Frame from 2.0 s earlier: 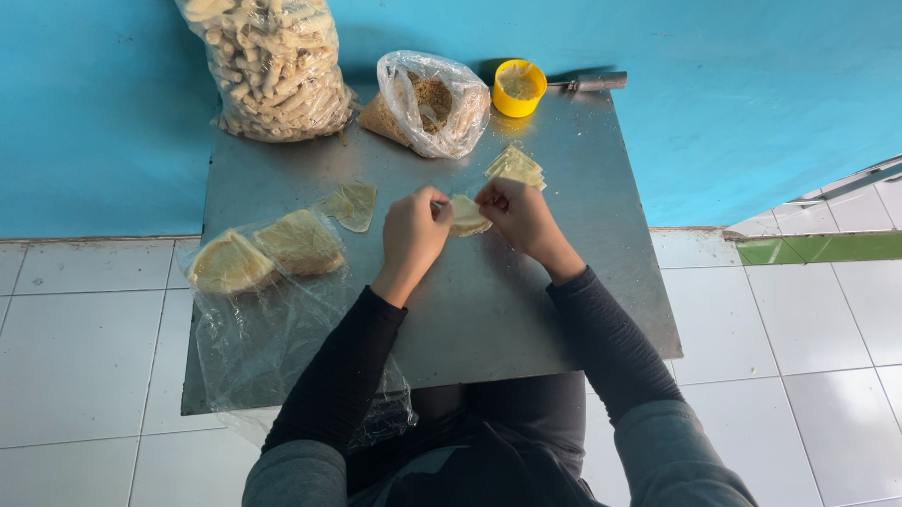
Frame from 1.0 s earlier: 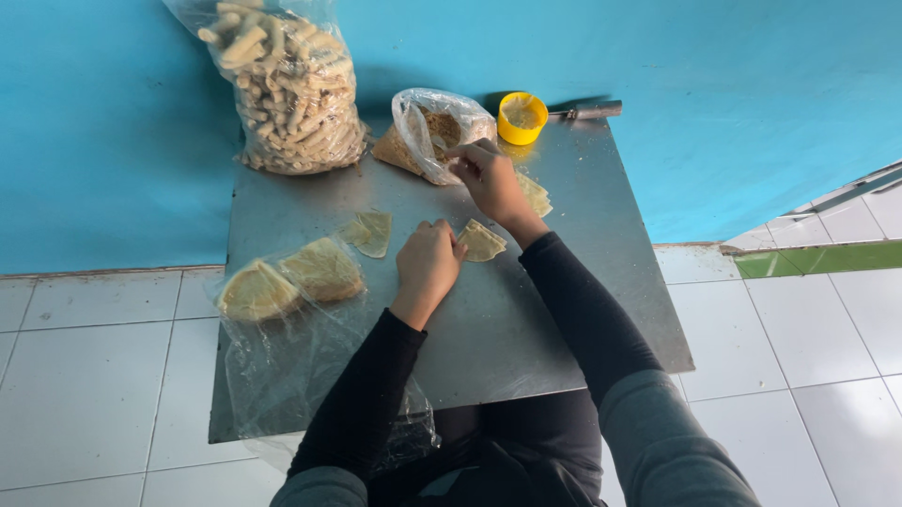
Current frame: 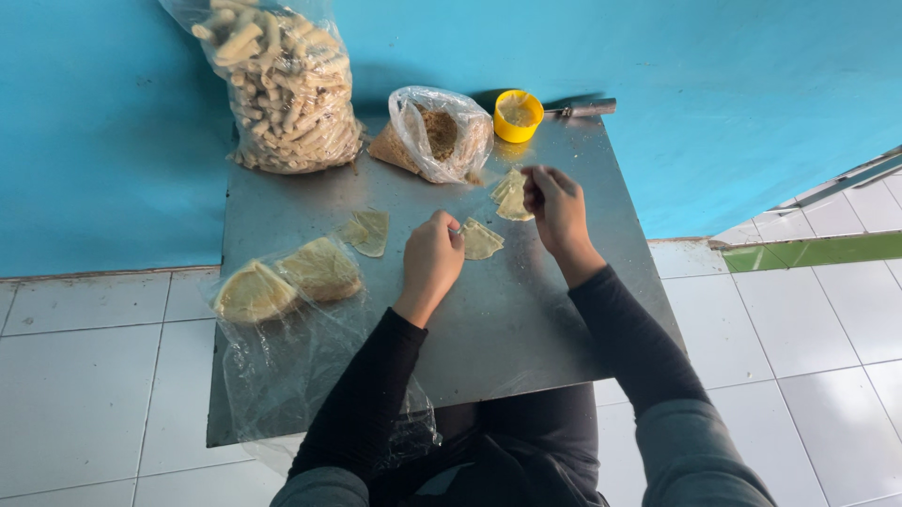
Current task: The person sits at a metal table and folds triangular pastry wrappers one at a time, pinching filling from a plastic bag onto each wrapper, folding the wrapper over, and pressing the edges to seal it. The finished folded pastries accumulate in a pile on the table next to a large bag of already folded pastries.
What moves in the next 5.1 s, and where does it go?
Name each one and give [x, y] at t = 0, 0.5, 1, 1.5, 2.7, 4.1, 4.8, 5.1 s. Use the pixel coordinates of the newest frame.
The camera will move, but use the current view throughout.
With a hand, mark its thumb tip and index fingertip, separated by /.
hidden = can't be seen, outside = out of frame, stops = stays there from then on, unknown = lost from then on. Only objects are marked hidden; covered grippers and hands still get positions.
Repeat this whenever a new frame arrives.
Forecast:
small clear plastic spoon: [486, 176] [495, 230] [504, 239] [496, 223] [445, 148] stops
left hand: [459, 232]/[452, 228] [457, 230]/[454, 222] [452, 227]/[452, 219] [454, 228]/[449, 217] [470, 236]/[469, 222] [472, 252]/[466, 245] [475, 241]/[467, 238] [468, 244]/[468, 243]
right hand: [539, 169]/[525, 173] [536, 233]/[523, 234] [545, 245]/[536, 245] [538, 227]/[528, 229] [499, 237]/[501, 232] [482, 262]/[479, 245] [481, 240]/[481, 236] [483, 246]/[488, 240]

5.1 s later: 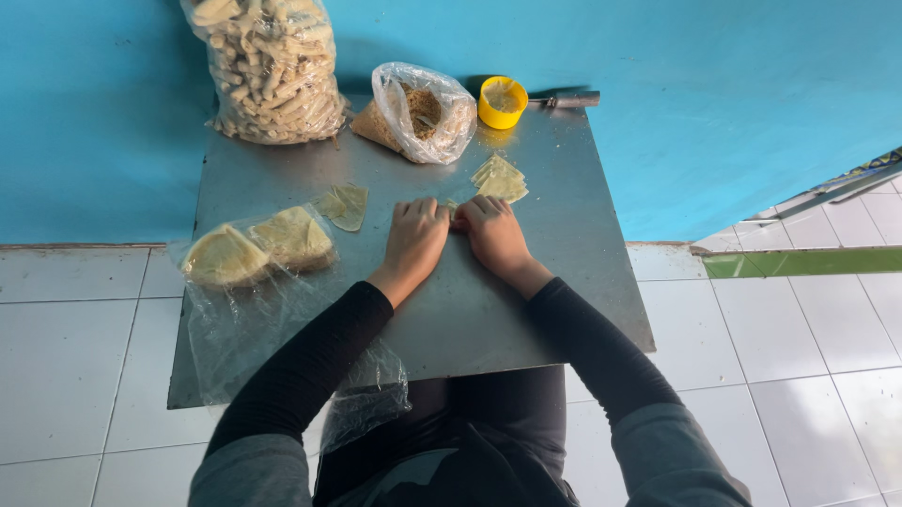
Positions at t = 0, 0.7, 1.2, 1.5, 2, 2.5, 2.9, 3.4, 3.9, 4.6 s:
triangular pastry wrapper: [452, 215] [448, 208] [450, 208] [450, 200] [441, 158] hidden hidden hidden hidden hidden
triangular pastry wrapper: hidden hidden hidden hidden hidden [498, 184] [501, 178] [501, 181] [504, 176] [524, 196]
left hand: [442, 220]/[441, 219] [443, 212]/[437, 211] [443, 215]/[441, 214] [439, 181]/[426, 175] [457, 155]/[442, 156] outside [476, 197]/[473, 182] [481, 173]/[468, 159] [493, 162]/[486, 156] [458, 197]/[450, 190]
right hand: [457, 223]/[461, 218] [460, 212]/[463, 207] [461, 217]/[461, 210] [454, 187]/[463, 182] [509, 153]/[510, 154] [516, 180]/[515, 171] [494, 205]/[501, 190] [519, 186]/[523, 186] [519, 187]/[521, 181] [485, 223]/[488, 199]

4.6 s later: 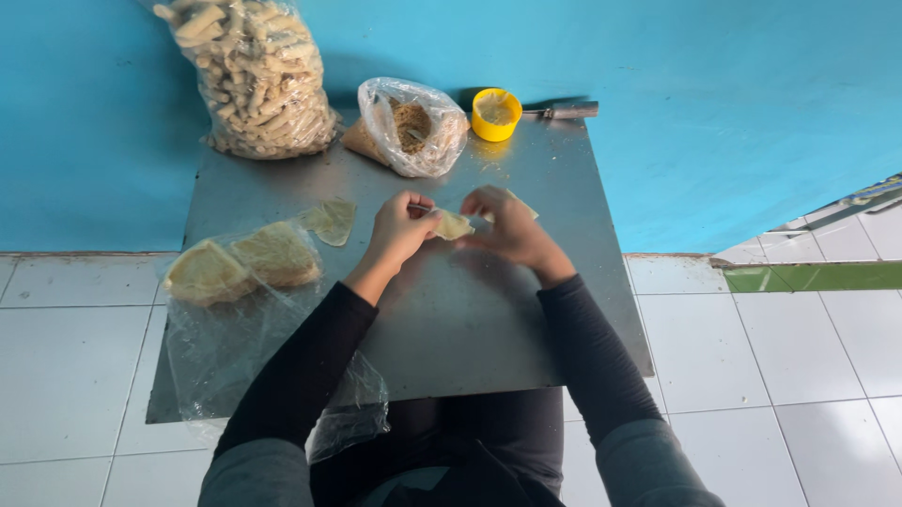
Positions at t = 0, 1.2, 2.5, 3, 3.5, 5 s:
triangular pastry wrapper: [451, 224] [405, 232] [397, 233] [399, 235] [397, 235] [391, 227]
small clear plastic spoon: [411, 138] [410, 140] [424, 221] [413, 247] [423, 126] [409, 137]
left hand: [440, 213]/[432, 206] [386, 229]/[381, 216] [377, 232]/[370, 215] [366, 226]/[369, 214] [386, 232]/[376, 218] [389, 244]/[382, 238]
right hand: [463, 241]/[466, 217] [414, 150]/[418, 129] [450, 213]/[439, 217] [420, 253]/[413, 246] [435, 140]/[427, 126] [402, 247]/[394, 231]

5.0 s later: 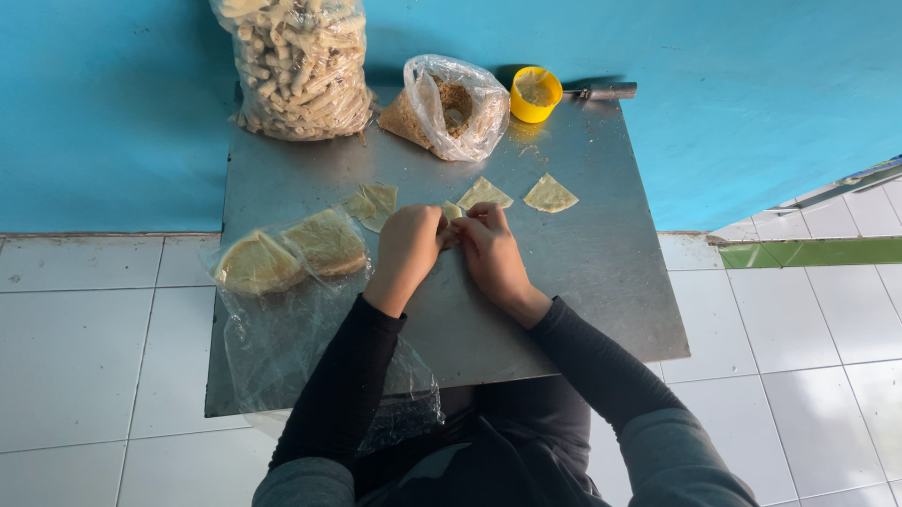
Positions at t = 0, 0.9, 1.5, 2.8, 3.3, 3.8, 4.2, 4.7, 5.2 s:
triangular pastry wrapper: [485, 194] [485, 194] [485, 194] hidden [473, 203] [473, 214] stops
small clear plastic spoon: [455, 117] [455, 117] [455, 117] [455, 117] [455, 117] [455, 117] [459, 114] [467, 113] [483, 120]
left hand: [448, 233]/[440, 226] [450, 228]/[440, 229] [455, 238]/[447, 234] [436, 204]/[429, 194] [417, 122]/[414, 119] [375, 24]/outside [449, 215]/[431, 205] [453, 218]/[442, 212] [452, 222]/[438, 214]
right hand: [464, 236]/[457, 220] [461, 231]/[458, 226] [462, 234]/[464, 225] [452, 209]/[464, 199] [474, 205]/[475, 201] [489, 157]/[509, 123] [473, 117]/[473, 110] [496, 91]/[486, 97] [537, 113]/[521, 118]

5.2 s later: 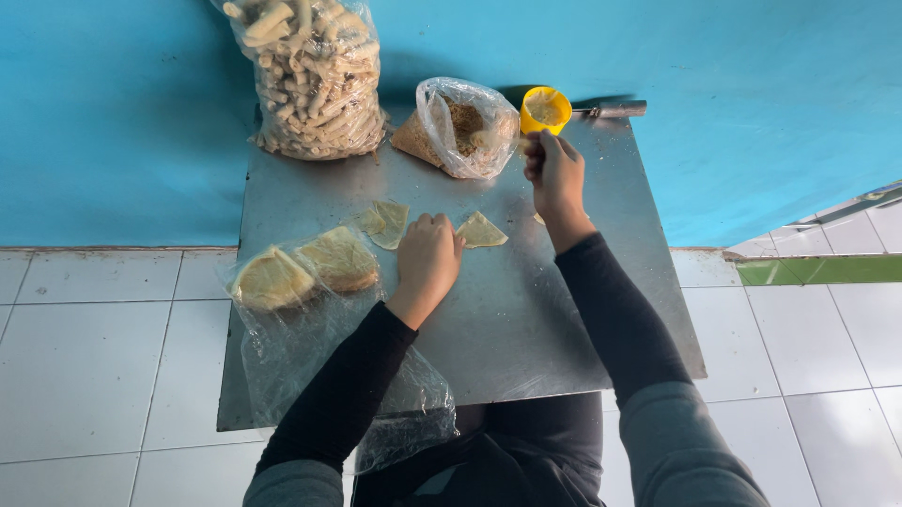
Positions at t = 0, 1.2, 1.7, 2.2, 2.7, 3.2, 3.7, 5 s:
small clear plastic spoon: [493, 139] [504, 234] [465, 134] stops
left hand: [462, 239]/[448, 232] [463, 224]/[463, 229] [477, 234]/[471, 231] [477, 234]/[471, 230] [476, 232]/[469, 229] [475, 246]/[473, 238] [480, 231]/[471, 227] [473, 227]/[474, 226]
right hand: [547, 132]/[530, 137] [543, 248]/[536, 242] [490, 177]/[509, 141] [509, 239]/[512, 232] [494, 237]/[492, 223] [484, 250]/[483, 236] [483, 235]/[491, 225] [489, 228]/[491, 220]

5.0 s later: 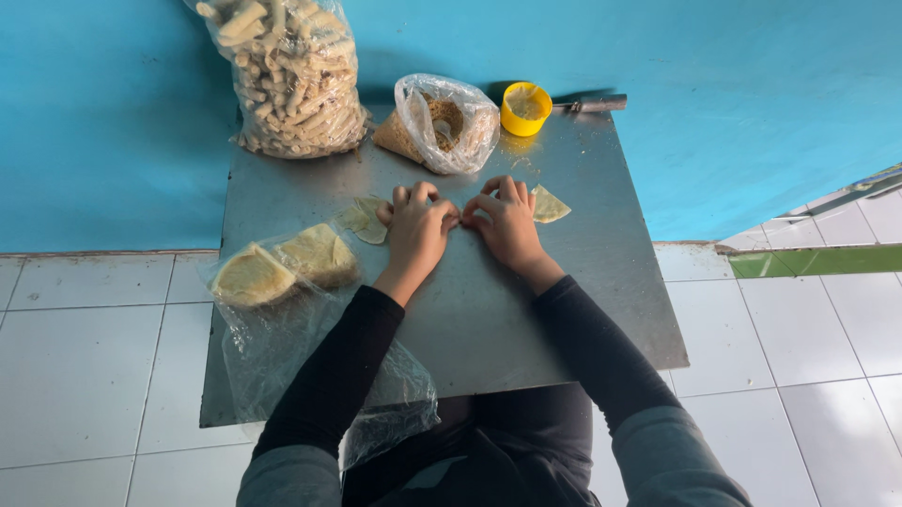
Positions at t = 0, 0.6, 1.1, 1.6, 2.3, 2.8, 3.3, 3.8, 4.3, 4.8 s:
triangular pastry wrapper: [548, 206] [548, 206] [518, 210] [483, 216] stops
small clear plastic spoon: [443, 130] [443, 130] [443, 130] [443, 130] [459, 134] [474, 132] [488, 209] [492, 216] [494, 147] [444, 128]
left hand: [451, 221]/[452, 220] [455, 192]/[444, 184] [415, 89]/[423, 78] unknown
right hand: [467, 222]/[469, 213] [471, 193]/[486, 185] [524, 206]/[524, 201] [481, 188]/[483, 155] [488, 124]/[486, 124] [528, 124]/[512, 130] [537, 195]/[523, 200] [537, 215]/[527, 216] [536, 147]/[522, 146] [503, 194]/[507, 182]

